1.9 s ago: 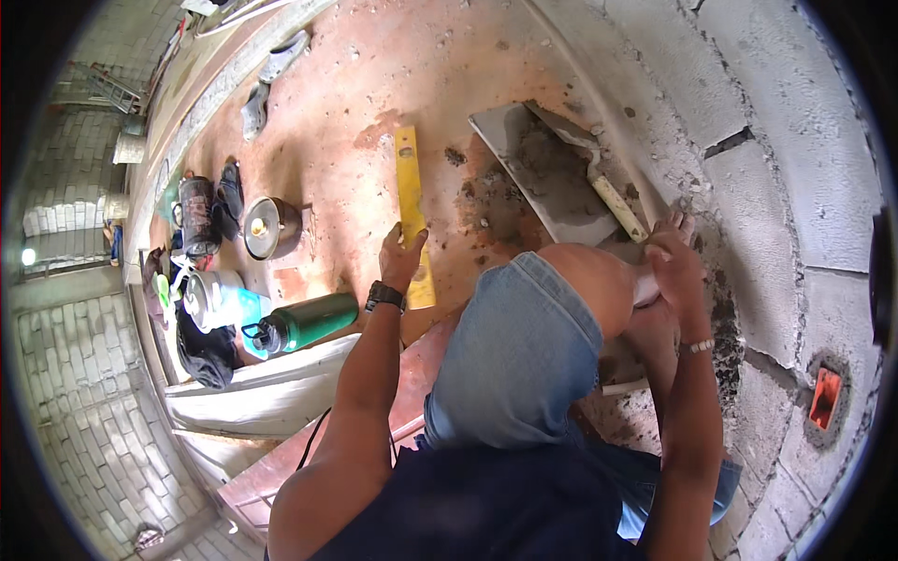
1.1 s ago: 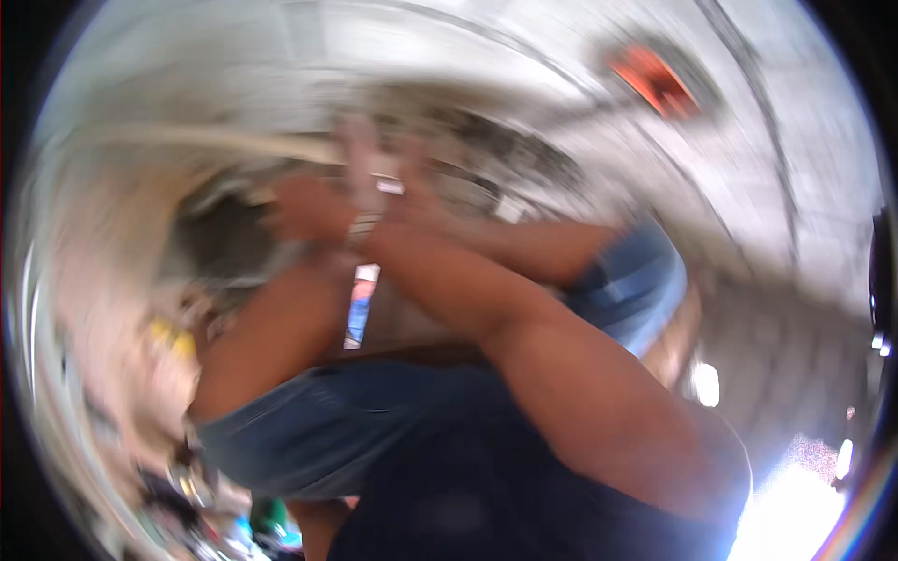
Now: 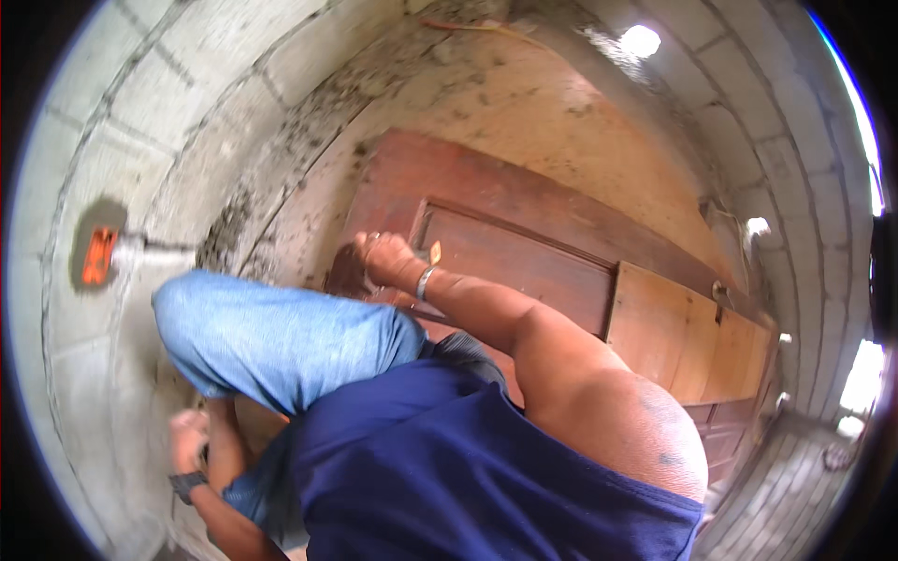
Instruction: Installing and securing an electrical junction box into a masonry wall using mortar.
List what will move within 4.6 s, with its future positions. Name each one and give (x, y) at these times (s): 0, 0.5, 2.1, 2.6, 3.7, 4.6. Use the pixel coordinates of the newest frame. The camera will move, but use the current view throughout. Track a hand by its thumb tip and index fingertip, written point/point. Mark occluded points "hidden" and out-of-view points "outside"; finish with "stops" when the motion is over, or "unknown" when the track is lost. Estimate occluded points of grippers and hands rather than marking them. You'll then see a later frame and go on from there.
white pipe tool with metal spike: hidden (282, 325) (278, 372) (198, 344) (175, 254) (157, 273)
claw hammer: (389, 261) (457, 272) hidden hidden hidden hidden
left hand: (202, 414)/(200, 420) (300, 341)/(292, 343) (290, 384)/(284, 383) (198, 333)/(191, 323) (208, 388)/(215, 393) (205, 388)/(215, 392)
right hand: (371, 256)/(372, 243) (438, 251)/(439, 236) (253, 374)/(253, 355) (209, 357)/(197, 341) (168, 263)/(178, 251) (149, 278)/(160, 277)

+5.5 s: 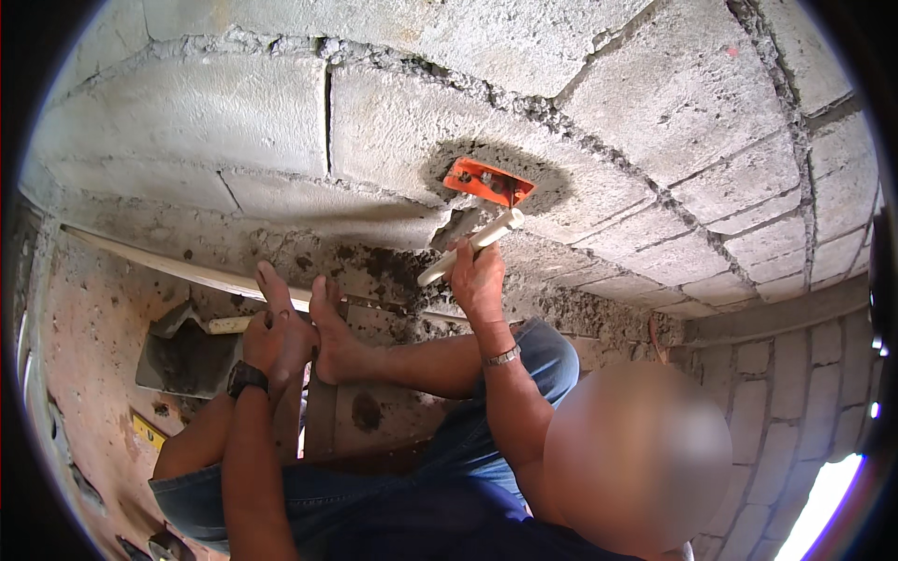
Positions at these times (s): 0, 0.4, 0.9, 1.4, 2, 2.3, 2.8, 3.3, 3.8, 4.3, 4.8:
white pipe tool with metal spike: (471, 247) (454, 256) (451, 261) (454, 268) (463, 300) (459, 323) (464, 321) (466, 319) (490, 317) (493, 315) (485, 318)
left hand: (282, 313)/(275, 321) (283, 314)/(275, 322) (284, 314)/(275, 320) (286, 316)/(276, 319) (302, 283)/(293, 283) (435, 185)/(415, 227) (450, 165)/(434, 202) (431, 195)/(417, 225) (500, 220)/(470, 239) (494, 207)/(461, 229) (387, 195)/(388, 221)
right hand: (461, 241)/(462, 245) (451, 249)/(443, 255) (446, 253)/(433, 262) (455, 257)/(436, 272) (461, 291)/(448, 302) (454, 319)/(441, 325) (460, 317)/(448, 325) (464, 312)/(449, 322) (495, 310)/(471, 319) (502, 307)/(476, 313) (493, 309)/(469, 315)

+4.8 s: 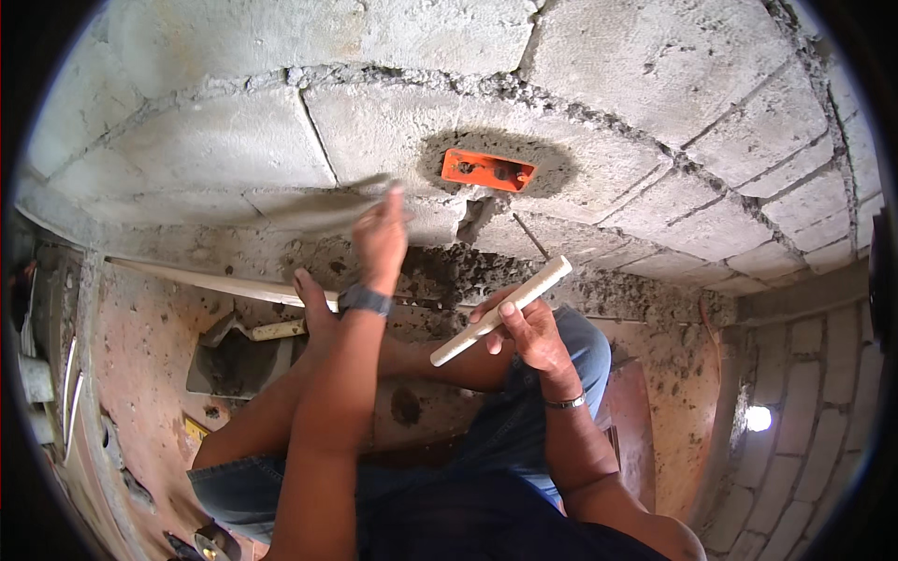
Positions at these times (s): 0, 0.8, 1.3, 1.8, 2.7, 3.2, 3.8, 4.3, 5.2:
white pipe tool with metal spike: (501, 310) (266, 337) (107, 435) (264, 465) hidden hidden (258, 449) stops
claw hammer: hidden hidden hidden hidden (571, 447) (567, 475) (695, 405) (343, 236) (188, 256)
left hand: (398, 195)/(404, 220) (249, 356)/(285, 327) (98, 420)/(102, 410) (251, 457)/(236, 454) (351, 286)/(347, 264) (292, 449)/(283, 432) (238, 428)/(227, 421) (317, 508)/(308, 501) (321, 502)/(325, 505)
right hand: (507, 300)/(486, 307) (262, 354)/(279, 324) (437, 327)/(429, 309) (503, 310)/(501, 303) (561, 457)/(580, 448) (569, 472)/(577, 462) (675, 400)/(672, 400) (343, 322)/(360, 258) (192, 253)/(187, 234)

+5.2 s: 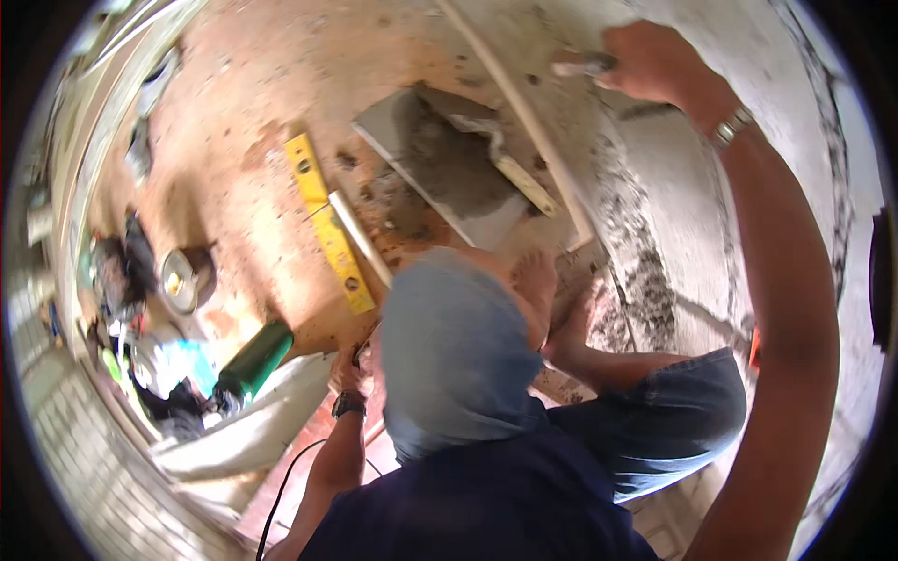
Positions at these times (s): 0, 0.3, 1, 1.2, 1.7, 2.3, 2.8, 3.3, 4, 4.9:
yellow spirit level: (328, 224) (328, 224) (328, 224) (328, 224) (328, 224) (328, 224) (315, 222) (354, 248) outside (414, 479)
white pipe tool with metal spike: (362, 241) (362, 241) (362, 241) (362, 241) (362, 241) (362, 241) (356, 244) (359, 236) outside (443, 466)
claw hammer: (592, 65) (568, 38) (778, 285) (856, 374) hidden (532, 178) (575, 96) (560, 163) hidden (357, 520)
left hand: (377, 339)/(367, 335) (373, 354)/(358, 354) (352, 491)/(341, 477) outside outside (377, 272)/(321, 286) (380, 254)/(336, 272) (384, 242)/(367, 259) outside (431, 460)/(454, 453)
right hand: (605, 75)/(620, 55) (603, 70)/(613, 53) (730, 260)/(742, 237) (791, 298)/(798, 269) (853, 285)/(859, 263) (622, 219)/(634, 221) (635, 162)/(638, 163) (612, 192)/(629, 202) (817, 193)/(838, 181) (415, 451)/(409, 427)

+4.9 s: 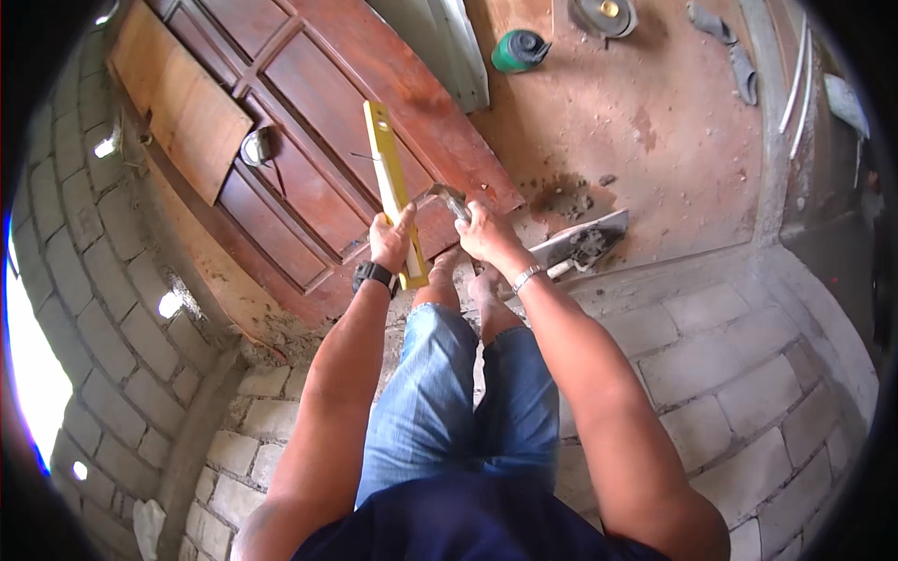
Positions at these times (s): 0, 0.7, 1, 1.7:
yellow spirit level: (396, 194) (392, 144) stops
white pipe tool with metal spike: (393, 210) (399, 189) stops
claw hammer: (459, 210) (449, 185) (457, 194) (457, 194)
left hand: (413, 209)/(404, 220) (401, 209)/(396, 216) (319, 244)/(315, 235) (427, 220)/(410, 212)
right hand: (459, 222)/(471, 215) (450, 226)/(453, 210) (592, 342)/(595, 344) (650, 401)/(644, 394)

